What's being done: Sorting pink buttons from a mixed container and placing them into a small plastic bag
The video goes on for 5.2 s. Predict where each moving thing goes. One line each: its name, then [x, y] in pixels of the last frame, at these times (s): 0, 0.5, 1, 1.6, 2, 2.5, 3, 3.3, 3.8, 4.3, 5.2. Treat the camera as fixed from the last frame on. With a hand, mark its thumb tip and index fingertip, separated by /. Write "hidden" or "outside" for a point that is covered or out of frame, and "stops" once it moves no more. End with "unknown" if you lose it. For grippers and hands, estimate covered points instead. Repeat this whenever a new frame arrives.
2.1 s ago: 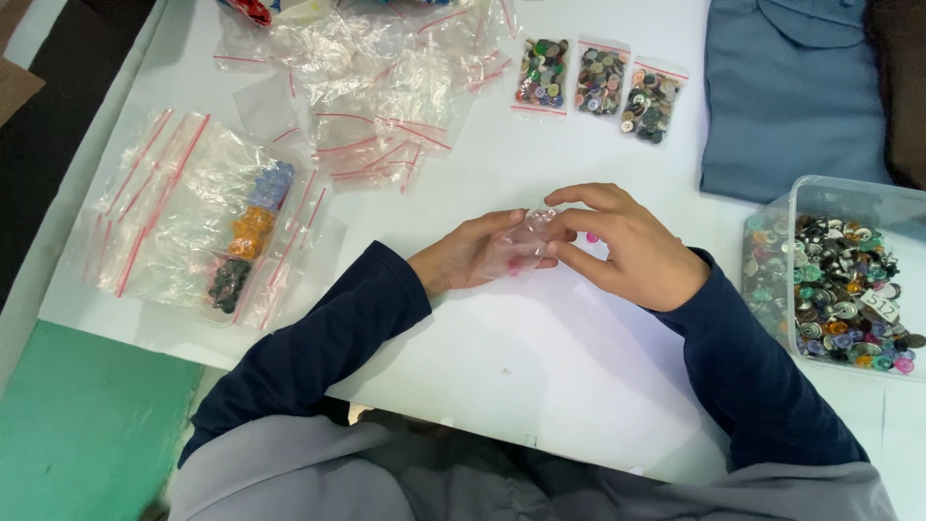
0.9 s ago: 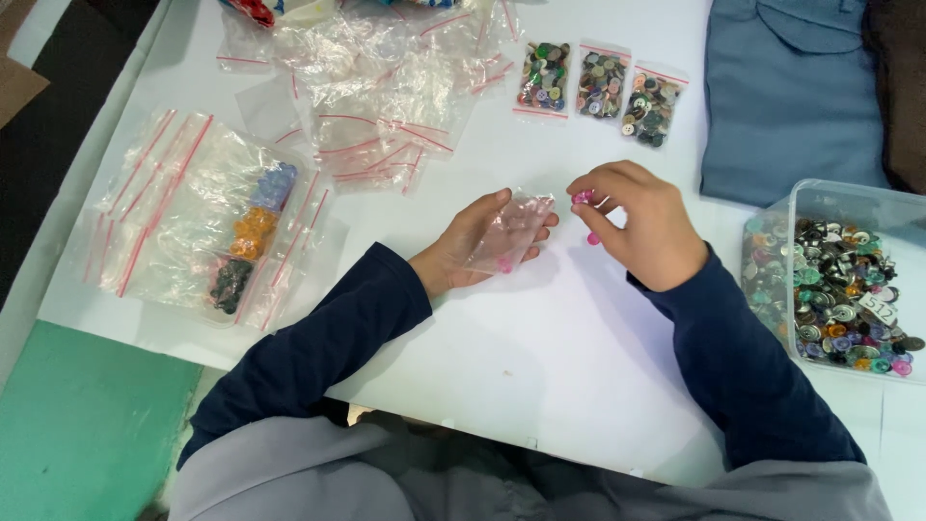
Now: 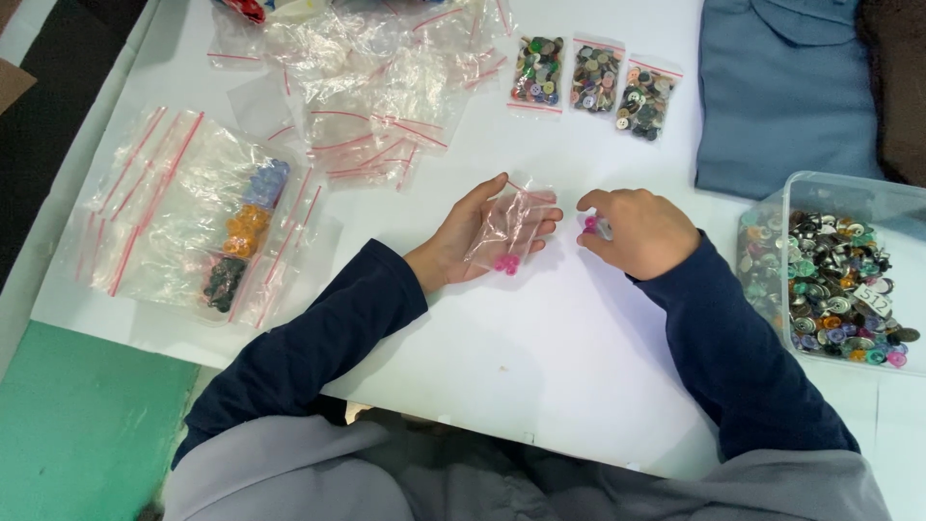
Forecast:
small clear zip bag for pink buttons: [509, 229] [520, 243] [521, 245] [536, 238] [578, 261] [576, 253] [578, 254] [581, 254] [565, 221] [605, 194] [595, 200]
pink button: [590, 224] [587, 193] [547, 227] hidden hidden hidden hidden hidden hidden hidden hidden
pink button: hidden [622, 243] [621, 246] [620, 249] [654, 222] hidden hidden hidden hidden hidden hidden
pink button: hidden hidden hidden hidden hidden [670, 242] [653, 207] [624, 232] hidden hidden hidden
left hand: [507, 172]/[552, 203] [535, 200]/[554, 228] [540, 205]/[553, 235] [552, 187]/[580, 226] [602, 221]/[619, 259] [595, 206]/[620, 243] [595, 213]/[617, 246] [598, 211]/[621, 242] [538, 183]/[583, 195] [579, 237]/[577, 191] [585, 240]/[575, 236]
right hand: [588, 236]/[584, 213] [592, 206]/[583, 189] [579, 210]/[551, 197] [623, 257]/[618, 246] [658, 233]/[651, 211] [666, 242]/[674, 221] [657, 216]/[658, 204] [643, 222]/[620, 222] [602, 220]/[611, 180] [593, 217]/[595, 208] [589, 227]/[591, 215]

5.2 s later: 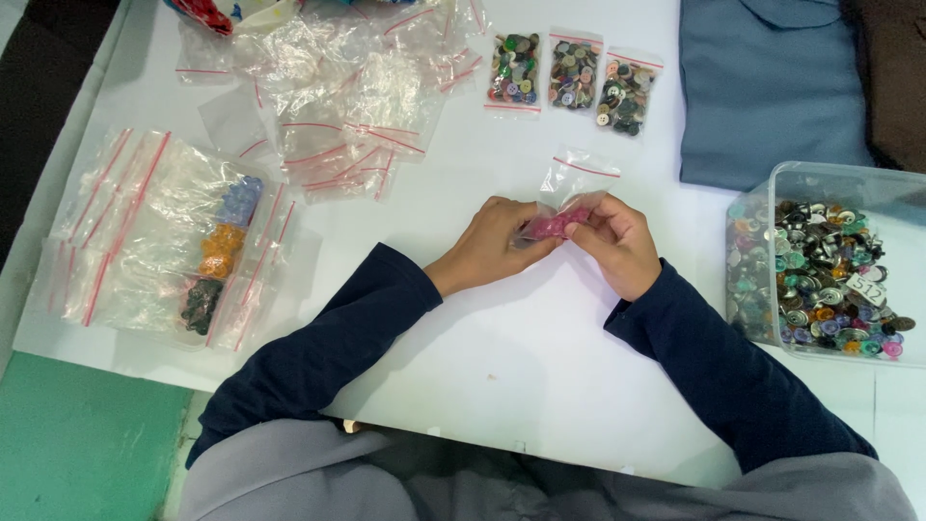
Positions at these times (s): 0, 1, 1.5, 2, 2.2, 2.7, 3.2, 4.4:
small clear zip bag for pink buttons: [569, 198] [582, 192] [585, 190] [584, 189] [588, 190] [599, 196] stops
left hand: [560, 240]/[550, 237] [561, 239]/[553, 225] [550, 219]/[551, 203] stops

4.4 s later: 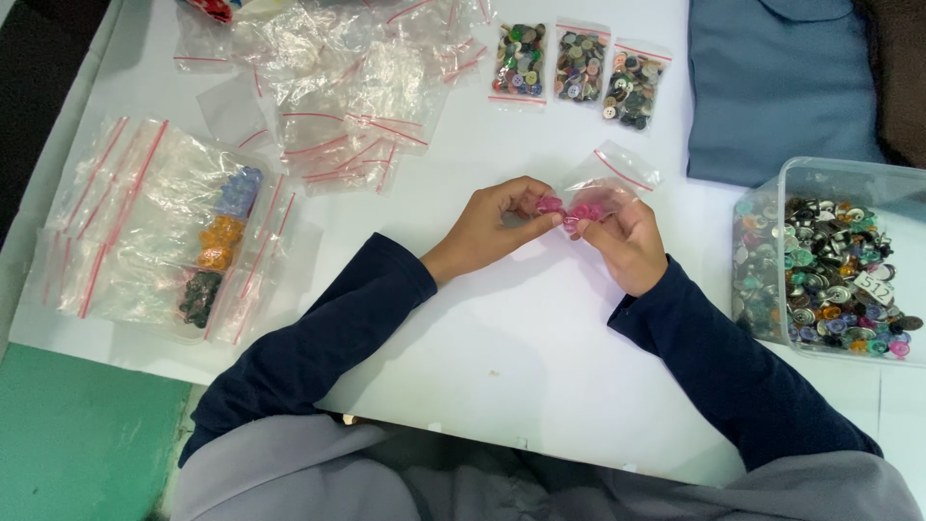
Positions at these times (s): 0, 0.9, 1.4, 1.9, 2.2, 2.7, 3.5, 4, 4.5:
small clear zip bag for pink buttons: [602, 188] [591, 178] [583, 182] [569, 180] [560, 190] [565, 185] [582, 182] [585, 183] [575, 177]
right hand: [573, 223]/[575, 211] [588, 205]/[589, 194] [596, 202]/[600, 192] [579, 209]/[581, 196] [571, 214]/[583, 188] [576, 213]/[585, 195] [569, 225]/[576, 201] [576, 214]/[578, 210] [593, 208]/[594, 198]

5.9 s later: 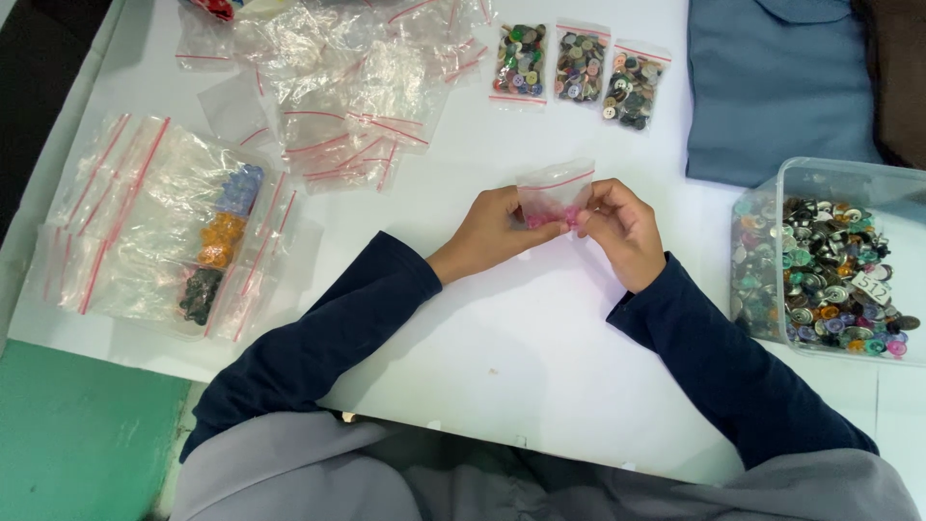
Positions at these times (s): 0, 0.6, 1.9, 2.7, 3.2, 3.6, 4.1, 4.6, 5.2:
small clear zip bag for pink buttons: [556, 197] [565, 186] [566, 186] [568, 184] [579, 180] [570, 181] [581, 192] stops
left hand: [561, 229]/[545, 228] [563, 238]/[561, 192] [554, 211]/[549, 210] [551, 205]/[545, 201] [555, 209]/[553, 196] [547, 207]/[543, 207] [547, 210]/[539, 217] [549, 211]/[541, 218] [557, 226]/[555, 213]

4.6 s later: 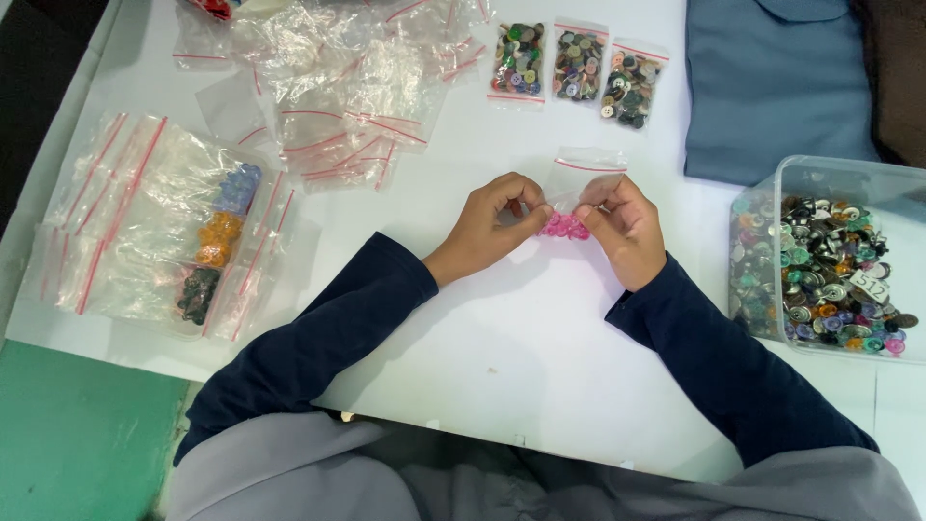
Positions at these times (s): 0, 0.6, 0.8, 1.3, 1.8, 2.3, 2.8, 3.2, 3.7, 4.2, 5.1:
small clear zip bag for pink buttons: [582, 192] [580, 193] [573, 194] [579, 190] [556, 226] [551, 235] [550, 238] [525, 249] [307, 205] outside [93, 266]
left hand: [546, 209]/[538, 217] [554, 225]/[553, 212] [551, 218]/[548, 214] [553, 216]/[552, 212] [545, 202]/[547, 213] [535, 189]/[542, 211] [540, 199]/[544, 213] [520, 214]/[525, 223] [267, 192]/[284, 189] outside [140, 313]/[132, 316]
right hand: [581, 206]/[585, 198] [583, 211]/[585, 193] [582, 210]/[584, 194] [583, 209]/[583, 190] [563, 228]/[566, 202] [580, 202]/[561, 218] [577, 204]/[563, 227] [559, 208]/[542, 226] [387, 227]/[379, 204] [110, 221]/[87, 182] [171, 282]/[144, 265]

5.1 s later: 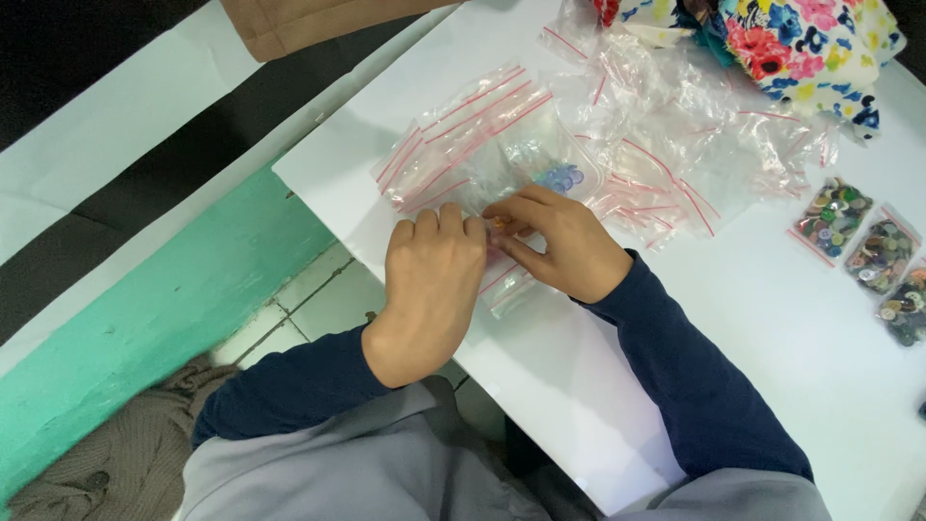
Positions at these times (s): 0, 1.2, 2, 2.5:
small clear zip bag for pink buttons: [470, 195] [501, 167] [503, 167] [511, 175]
left hand: [451, 245]/[458, 249] [495, 218]/[497, 224] [489, 215]/[495, 205] [593, 273]/[602, 292]
right hand: [496, 238]/[486, 211] [558, 199]/[552, 177] [546, 200]/[539, 172] [629, 187]/[625, 181]

